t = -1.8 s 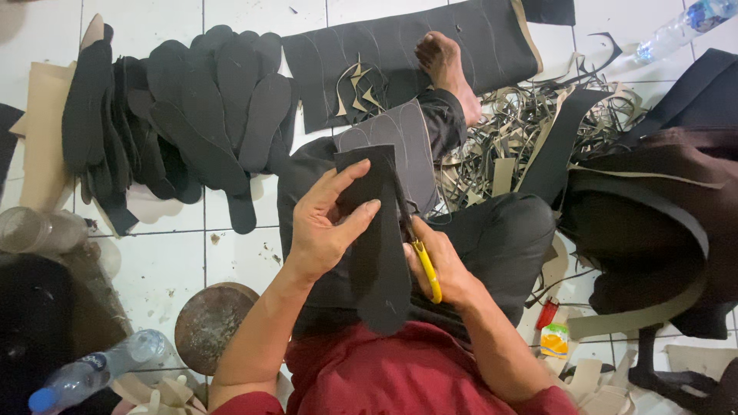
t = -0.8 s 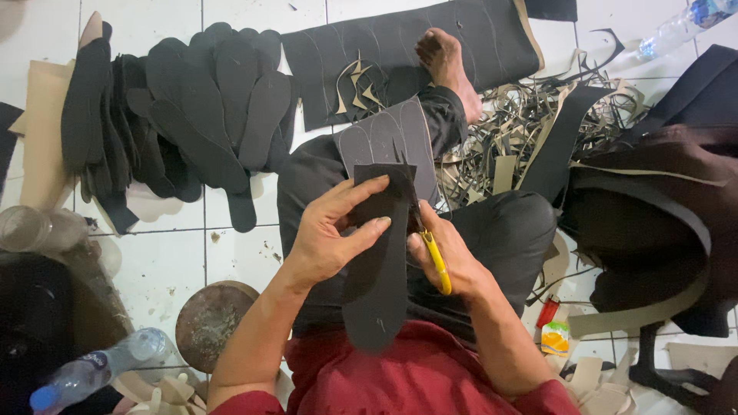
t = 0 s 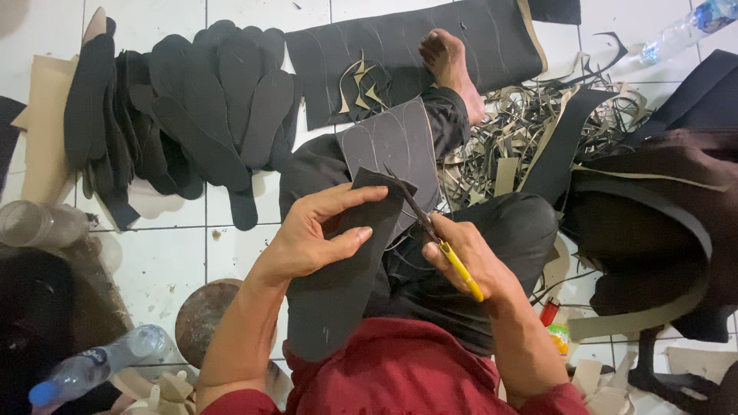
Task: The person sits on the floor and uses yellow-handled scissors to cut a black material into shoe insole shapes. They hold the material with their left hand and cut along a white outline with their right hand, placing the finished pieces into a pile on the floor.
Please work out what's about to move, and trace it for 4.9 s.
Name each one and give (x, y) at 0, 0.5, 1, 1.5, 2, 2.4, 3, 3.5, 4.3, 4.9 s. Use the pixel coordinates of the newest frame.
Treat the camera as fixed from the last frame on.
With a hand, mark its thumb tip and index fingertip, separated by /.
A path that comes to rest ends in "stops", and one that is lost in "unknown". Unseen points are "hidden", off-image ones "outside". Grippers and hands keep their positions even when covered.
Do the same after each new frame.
yellow-handled scissors: (437, 239) (443, 245) (412, 243) (422, 241) (424, 244) (418, 236) (422, 235) (428, 241) (434, 243) (434, 245)
black insole piece: (344, 265) (331, 273) (313, 209) (295, 229) (281, 216) (324, 162) (316, 158) (318, 145) (318, 132) (320, 128)
left hand: (366, 232)/(380, 194) (358, 238)/(376, 190) (376, 196)/(354, 163) (389, 203)/(369, 167) (375, 202)/(360, 164) (374, 203)/(345, 200) (392, 207)/(372, 185) (377, 209)/(356, 179) (368, 207)/(356, 175) (364, 210)/(355, 176)
right hand: (426, 244)/(430, 247) (437, 254)/(447, 261) (402, 246)/(400, 254) (409, 245)/(404, 244) (412, 241)/(409, 252) (409, 237)/(401, 251) (413, 236)/(401, 234) (417, 239)/(414, 247) (427, 247)/(435, 257) (425, 247)/(434, 259)

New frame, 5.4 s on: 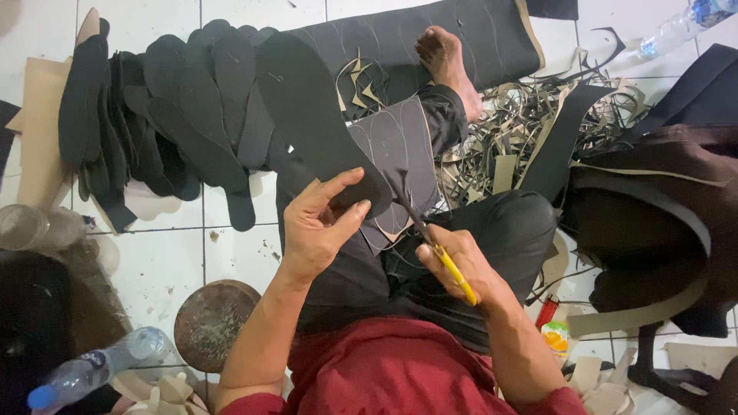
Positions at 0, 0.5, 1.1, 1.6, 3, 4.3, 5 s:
yellow-handled scissors: (432, 242) (457, 201) (456, 196) (460, 195) (507, 214) (412, 261) (411, 265)
black insole piece: (318, 127) (218, 110) (183, 92) stops
black sheet with white outlines: (399, 150) (399, 150) (378, 167) (416, 173) (383, 160) (301, 94) (342, 116)
left hand: (358, 208)/(350, 176) (278, 169)/(260, 136) (373, 213)/(367, 180) (402, 229)/(407, 201) (325, 201)/(278, 138) (297, 158)/(188, 133) (342, 196)/(308, 146)
right hand: (423, 246)/(433, 259) (442, 201)/(441, 215) (433, 202)/(439, 207) (438, 200)/(442, 206) (462, 206)/(477, 194) (403, 276)/(398, 272) (400, 273)/(389, 273)

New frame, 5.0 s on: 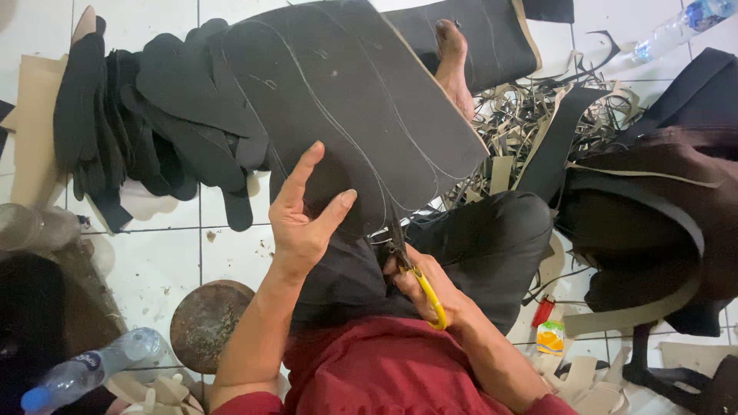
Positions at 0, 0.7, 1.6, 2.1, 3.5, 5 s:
black sheet with white outlines: (348, 115) (348, 124) (367, 125) (373, 129) (396, 141) (417, 140)
left hand: (343, 196)/(310, 146) (323, 188)/(290, 129) (335, 206)/(312, 145) (336, 207)/(318, 152) (350, 212)/(342, 149) (364, 210)/(352, 146)
right hand: (400, 274)/(388, 273) (400, 280)/(398, 280) (404, 266)/(405, 273) (404, 268)/(415, 275) (400, 262)/(409, 266) (396, 268)/(398, 270)

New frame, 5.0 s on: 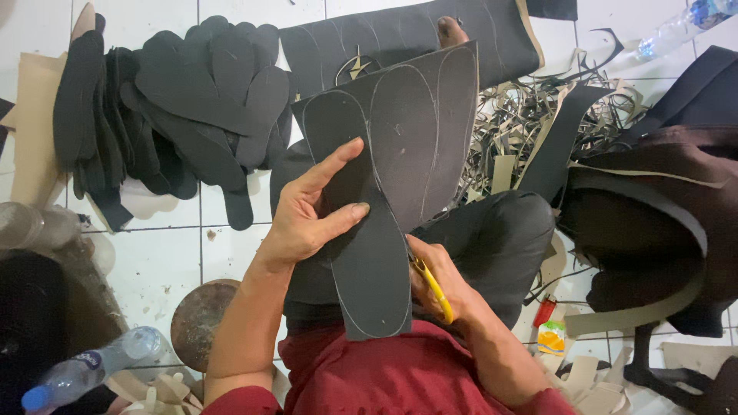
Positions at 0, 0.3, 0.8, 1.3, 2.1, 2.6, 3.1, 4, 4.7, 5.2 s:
yellow-handled scissors: (420, 265) (420, 270) (430, 276) (428, 268) (427, 255) (420, 241) (417, 242) (426, 238) (434, 241) (443, 248)
black sheet with white outlines: (417, 138) (416, 133) (401, 135) (423, 140) (435, 147) (443, 159) (386, 161) stops
black insole piece: (360, 217) (363, 219) (373, 230) (388, 239) (397, 252) (396, 251) (388, 248) (386, 256) (361, 259) (336, 267)
left hand: (364, 209)/(351, 144) (364, 210)/(348, 143) (354, 192)/(334, 127) (366, 207)/(351, 146) (383, 217)/(379, 173) (387, 226)/(391, 195) (388, 220)/(389, 184) (395, 229)/(405, 192) (377, 231)/(394, 198) (361, 238)/(389, 209)
right hand: (396, 267)/(398, 269) (394, 265)/(396, 273) (400, 271)/(403, 263) (400, 272)/(400, 259) (399, 266)/(404, 256) (408, 241)/(403, 245) (410, 247)/(392, 226) (411, 238)/(404, 229) (423, 243)/(424, 249) (429, 253)/(441, 260)

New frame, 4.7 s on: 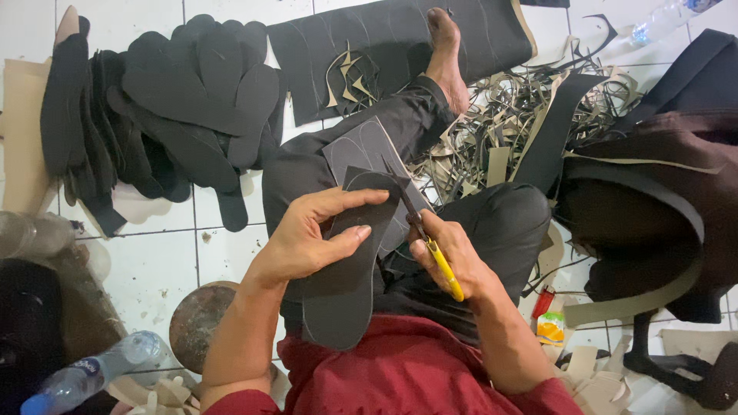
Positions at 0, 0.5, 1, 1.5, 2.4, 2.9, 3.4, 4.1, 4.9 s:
yellow-handled scissors: (428, 239) (437, 245) (443, 249) (438, 254) (428, 220) (415, 235) (419, 240) (428, 249) (416, 257)
black insole piece: (352, 261) (327, 270) (314, 282) (317, 286) (381, 189) (341, 162) (335, 160) (317, 134) (300, 119)
left hand: (368, 231)/(384, 197) (351, 239)/(378, 209) (340, 251)/(373, 224) (351, 257)/(385, 242) (396, 237)/(391, 200) (385, 192)/(366, 158) (388, 198)/(368, 161) (382, 200)/(362, 152) (348, 187)/(327, 135)
right hand: (416, 241)/(417, 247) (423, 251)/(436, 257) (433, 259)/(453, 264) (425, 261)/(440, 263) (406, 223)/(407, 225) (406, 249)/(386, 238) (405, 245)/(398, 243) (417, 250)/(417, 257) (410, 267)/(416, 270)

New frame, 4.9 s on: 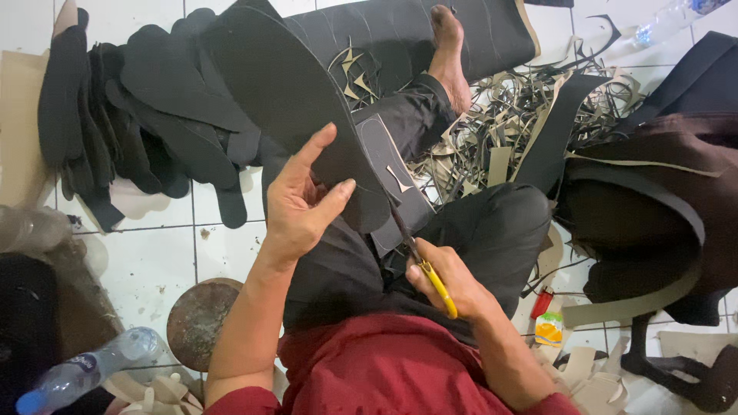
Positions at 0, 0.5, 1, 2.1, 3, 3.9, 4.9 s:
yellow-handled scissors: (417, 256) (425, 253) (420, 259) (426, 271) (426, 268) (433, 272) (428, 255)
black insole piece: (302, 115) (333, 127) (331, 141) (358, 176) (366, 169) (368, 170) (380, 187)
left hand: (350, 186)/(329, 132) (367, 201)/(352, 153) (359, 187)/(343, 135) (360, 186)/(336, 134) (368, 183)/(348, 132) (381, 188)/(358, 134) (375, 191)/(362, 145)

